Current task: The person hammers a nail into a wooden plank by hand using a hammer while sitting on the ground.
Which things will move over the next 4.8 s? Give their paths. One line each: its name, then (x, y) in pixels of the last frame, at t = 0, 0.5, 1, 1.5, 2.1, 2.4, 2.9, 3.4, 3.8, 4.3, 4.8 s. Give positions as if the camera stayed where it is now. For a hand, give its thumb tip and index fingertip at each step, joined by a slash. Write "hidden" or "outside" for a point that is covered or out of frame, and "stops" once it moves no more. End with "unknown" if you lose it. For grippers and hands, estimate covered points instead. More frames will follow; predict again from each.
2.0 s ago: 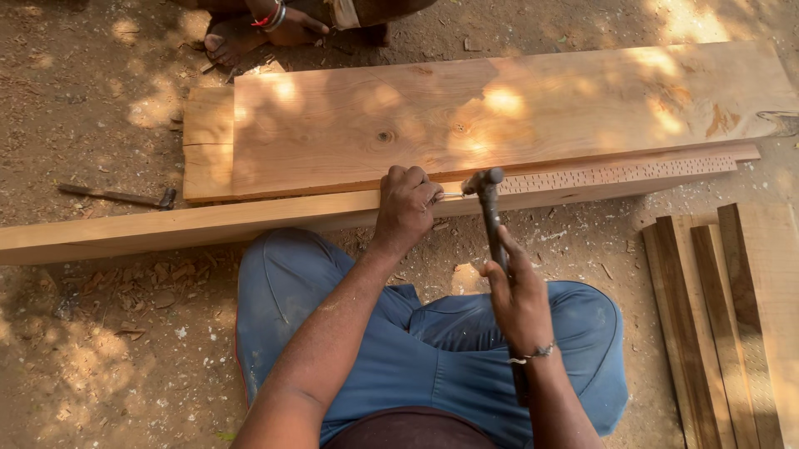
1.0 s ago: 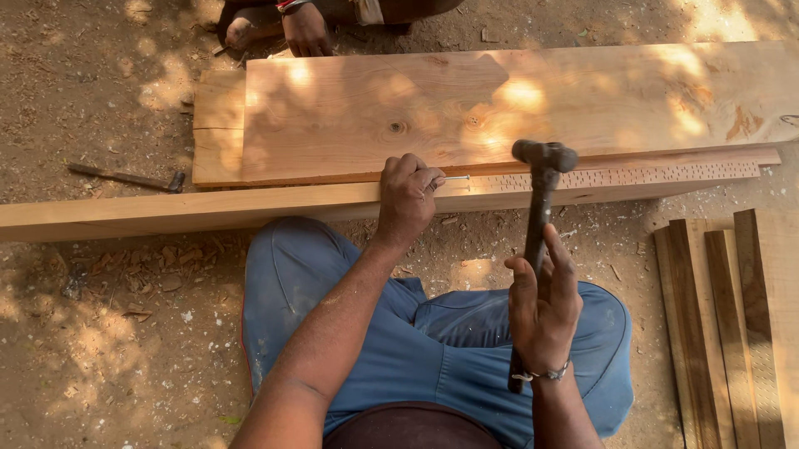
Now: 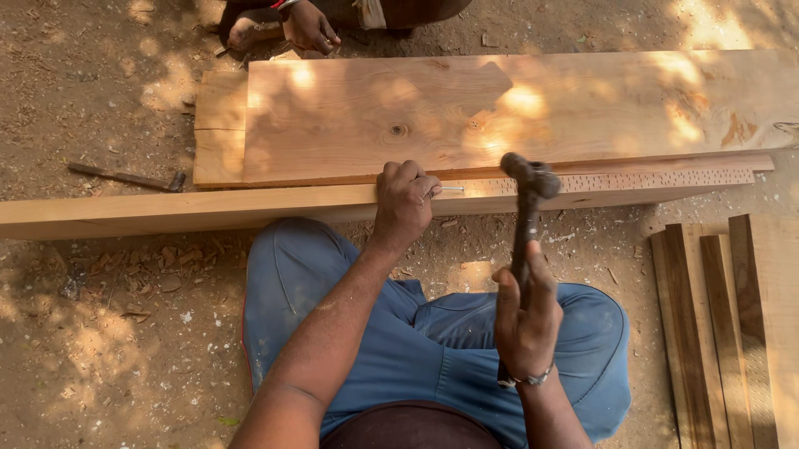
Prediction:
ball-peen hammer with dark handle: (524, 237) (527, 269) (618, 262) outside outside hidden hidden hidden hidden hidden hidden
steel nail: (449, 190) (469, 200) (524, 180) (647, 176) outside outside outside outside outside hidden hidden
left hand: (434, 185)/(436, 190) (455, 194)/(456, 197) (502, 172)/(507, 180) (614, 173)/(617, 182) outside outside outside outside outside unknown
right hand: (512, 269)/(540, 237) (526, 297)/(543, 252) (609, 294)/(628, 242) outside unknown

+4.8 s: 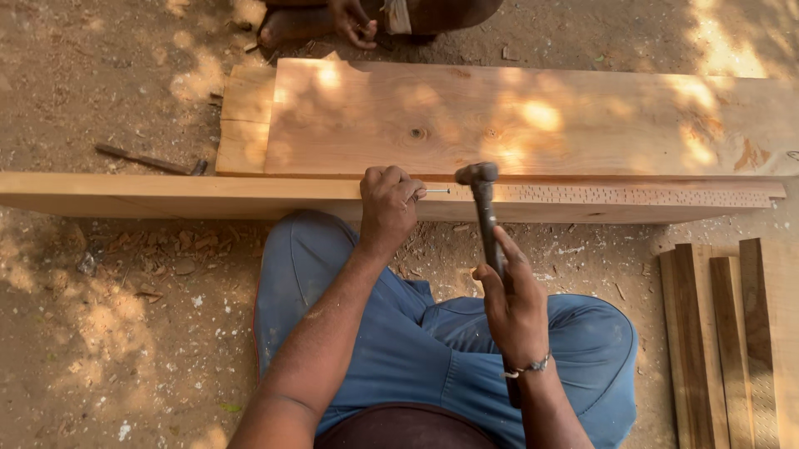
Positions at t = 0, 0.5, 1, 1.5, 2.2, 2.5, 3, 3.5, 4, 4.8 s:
ball-peen hammer with dark handle: (492, 249) (533, 250) (559, 247) (541, 255) (535, 273) (522, 263) (525, 259) (519, 251) (478, 255) (502, 252)
steel nail: (434, 191) (436, 191) (452, 182) (461, 180) (434, 194) (438, 196) (430, 199) (418, 193) (417, 191) (412, 190)
left hand: (415, 189)/(422, 193) (413, 191)/(421, 195) (436, 182)/(439, 185) (443, 178)/(445, 184) (420, 193)/(423, 198) (421, 191)/(424, 197) (413, 195)/(417, 197) (399, 193)/(403, 196) (403, 187)/(406, 189) (396, 189)/(399, 192)
right hand: (485, 273)/(503, 234) (517, 280)/(545, 239) (540, 277)/(578, 235) (532, 281)/(555, 231) (522, 297)/(555, 257) (508, 291)/(528, 242) (510, 289)/(533, 242) (507, 285)/(537, 248) (478, 282)/(491, 236) (486, 275)/(514, 234)

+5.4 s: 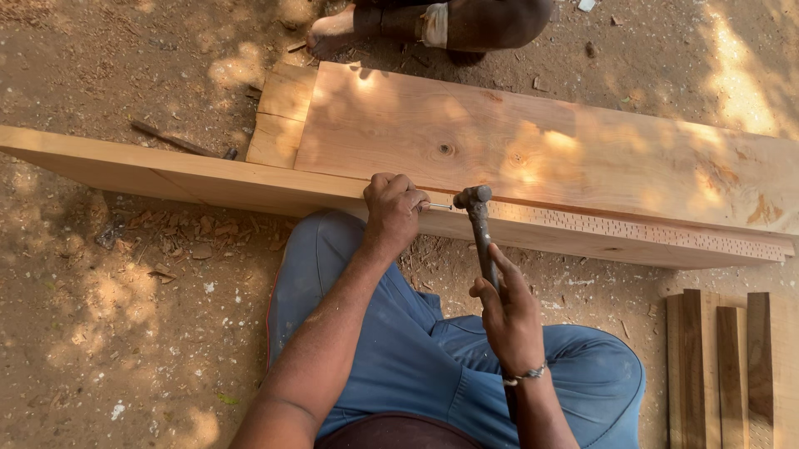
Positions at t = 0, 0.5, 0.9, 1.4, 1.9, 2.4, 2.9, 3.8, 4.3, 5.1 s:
ball-peen hammer with dark handle: (488, 268) (511, 264) (500, 266) (531, 248) (556, 256) (556, 273) (541, 275) (519, 274) (566, 271) (571, 259)
steel nail: (437, 207) (435, 203) (437, 207) (450, 198) (459, 198) (463, 204) (459, 209) (454, 212) (458, 211) (459, 203)
left hand: (422, 198)/(425, 205) (417, 197)/(423, 202) (417, 200)/(424, 202) (435, 193)/(436, 196) (444, 197)/(447, 198) (448, 201)/(448, 202) (441, 200)/(446, 204) (439, 203)/(444, 204) (439, 204)/(446, 205) (446, 199)/(449, 198)
right hand: (481, 293)/(495, 256) (500, 286)/(522, 250) (488, 291)/(508, 252) (516, 275)/(539, 240) (543, 287)/(573, 250) (543, 289)/(573, 253) (534, 295)/(559, 256) (512, 292)/(529, 254) (556, 313)/(588, 271) (559, 302)/(590, 259)

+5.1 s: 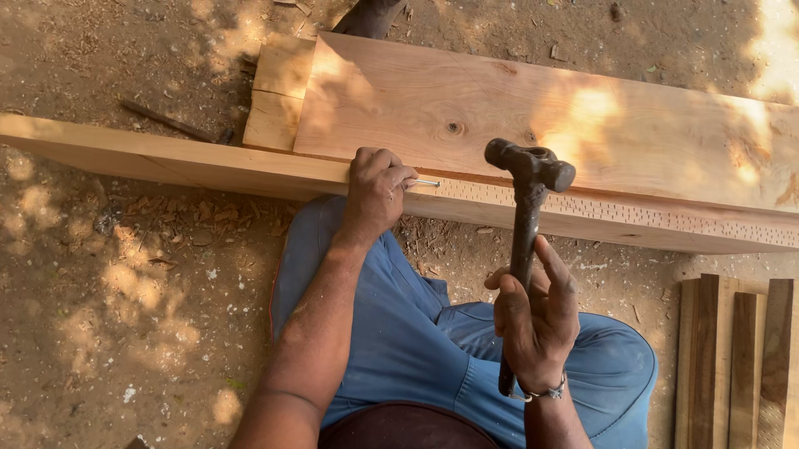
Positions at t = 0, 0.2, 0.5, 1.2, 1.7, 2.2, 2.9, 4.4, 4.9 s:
ball-peen hammer with dark handle: (523, 243) (508, 247) (517, 247) (493, 246) (509, 254) (510, 248) (478, 251) (511, 302) (507, 306)
steel nail: (424, 182) (425, 183) (425, 181) (422, 186) (422, 191) (410, 188) (411, 187) (296, 140) (457, 175)
long plank with punched edge: (383, 185) (383, 185) (383, 185) (383, 185) (383, 185) (383, 185) (383, 185) (470, 194) (533, 207)
left hand: (412, 178)/(414, 177) (410, 178)/(414, 178) (413, 178)/(414, 175) (407, 180)/(409, 180) (404, 184)/(409, 186) (392, 179)/(398, 183) (400, 180)/(401, 182) (326, 173)/(309, 156) (447, 196)/(448, 181)
right hand: (509, 286)/(541, 243) (501, 284)/(528, 239) (508, 281)/(533, 237) (484, 273)/(507, 232) (492, 279)/(519, 239) (497, 275)/(526, 240) (472, 271)/(487, 231) (519, 286)/(522, 276) (512, 287)/(520, 279)

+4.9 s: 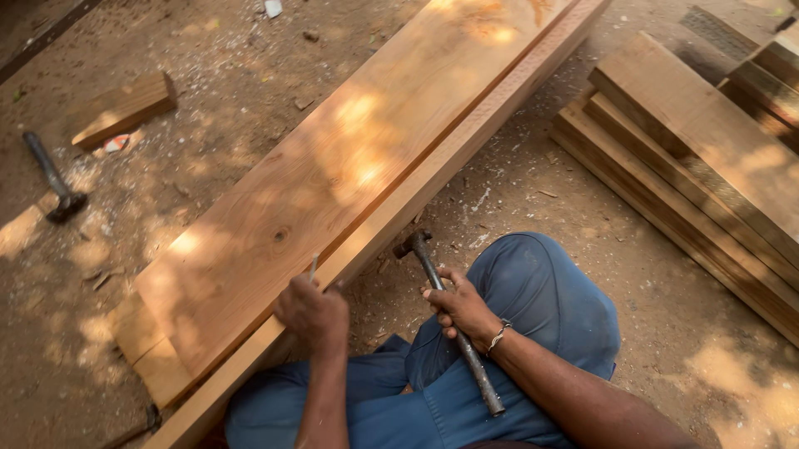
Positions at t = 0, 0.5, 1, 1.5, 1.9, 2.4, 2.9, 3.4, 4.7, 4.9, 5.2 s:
ball-peen hammer with dark handle: (444, 306) (462, 294) (437, 276) (477, 264) (486, 239) (476, 203) (476, 216) (471, 221) (448, 235) (467, 207) (462, 227)
steel nail: (312, 268) (315, 255) (331, 282) (382, 207) (396, 190) (399, 188) (404, 194) (400, 198) (389, 194) stops
long plank with punched edge: (382, 227) (368, 238) (378, 229) (384, 220) stops
left hand: (324, 286)/(310, 280) (327, 264)/(316, 269) (325, 292)/(324, 283) (374, 222)/(372, 216) (385, 200)/(387, 203) (385, 200)/(389, 205) (388, 201)/(392, 204) (385, 206)/(389, 208) (378, 203)/(382, 205) stops
right hand: (429, 293)/(437, 273) (452, 295)/(458, 261) (450, 260)/(431, 255) (481, 299)/(480, 256) (492, 275)/(498, 226) (477, 247)/(485, 204) (477, 258)/(484, 217) (476, 260)/(481, 220) (461, 259)/(457, 219) (471, 253)/(479, 213) (469, 268)/(467, 225)

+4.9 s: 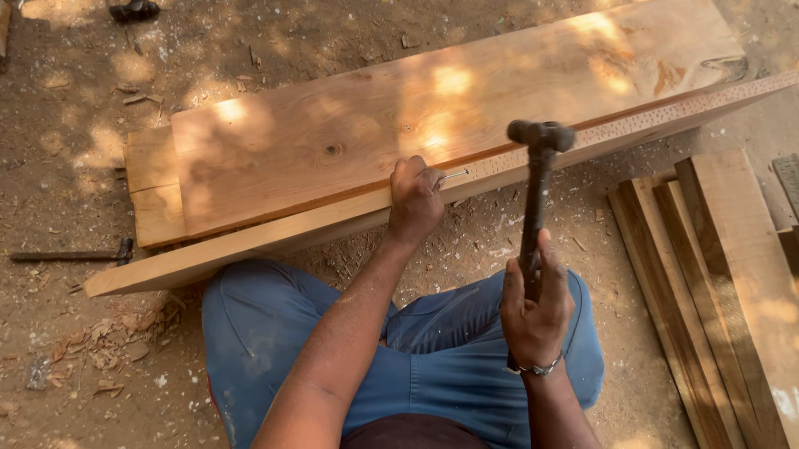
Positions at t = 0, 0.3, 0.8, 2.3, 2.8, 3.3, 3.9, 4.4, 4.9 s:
ball-peen hammer with dark handle: (534, 218) (514, 234) (544, 227) (502, 239) (515, 236) (516, 226) (485, 229) (503, 230) (524, 232)
steel nail: (454, 175) (455, 176) (448, 172) (438, 180) (432, 185) (432, 182) (429, 179) (424, 179) (421, 191)
left hand: (432, 177)/(439, 180) (438, 175)/(439, 183) (430, 178)/(433, 182) (425, 184)/(426, 188) (416, 186)/(420, 191) (415, 182)/(419, 186) (412, 180)/(416, 183) (409, 185)/(411, 190) (403, 192)/(408, 197)
right hand: (513, 260)/(543, 229) (499, 271)/(521, 234) (520, 267)/(552, 234) (493, 273)/(511, 234) (503, 276)/(523, 240) (499, 264)/(527, 230) (484, 268)/(496, 231) (491, 271)/(508, 233) (502, 273)/(531, 238)

